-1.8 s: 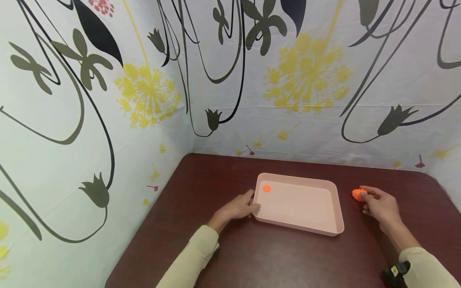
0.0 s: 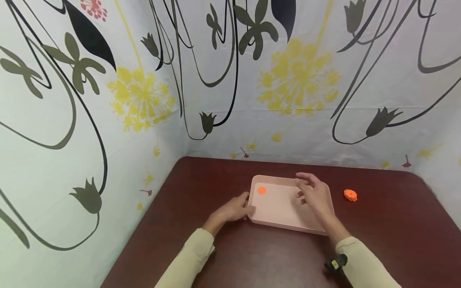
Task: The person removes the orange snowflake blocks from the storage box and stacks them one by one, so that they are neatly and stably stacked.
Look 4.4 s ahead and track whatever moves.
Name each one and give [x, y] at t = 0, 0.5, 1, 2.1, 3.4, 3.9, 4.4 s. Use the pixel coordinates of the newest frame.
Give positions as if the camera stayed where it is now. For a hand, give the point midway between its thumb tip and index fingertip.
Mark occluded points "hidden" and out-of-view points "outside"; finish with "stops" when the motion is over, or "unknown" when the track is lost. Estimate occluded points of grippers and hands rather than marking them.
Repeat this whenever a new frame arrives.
right hand: [300, 178] [278, 184] [270, 189] [267, 194] stops

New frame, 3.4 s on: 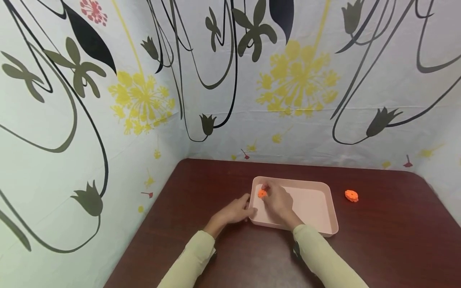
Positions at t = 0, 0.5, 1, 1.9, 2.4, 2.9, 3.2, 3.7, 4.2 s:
orange snowflake block: [262, 194] [262, 195] [263, 195] [294, 179] [328, 182] [351, 186] [355, 190] [352, 192] [352, 193]
right hand: [268, 194] [266, 196] [268, 195] [300, 178] [332, 181] [356, 185] [359, 188] [358, 191] [358, 192]

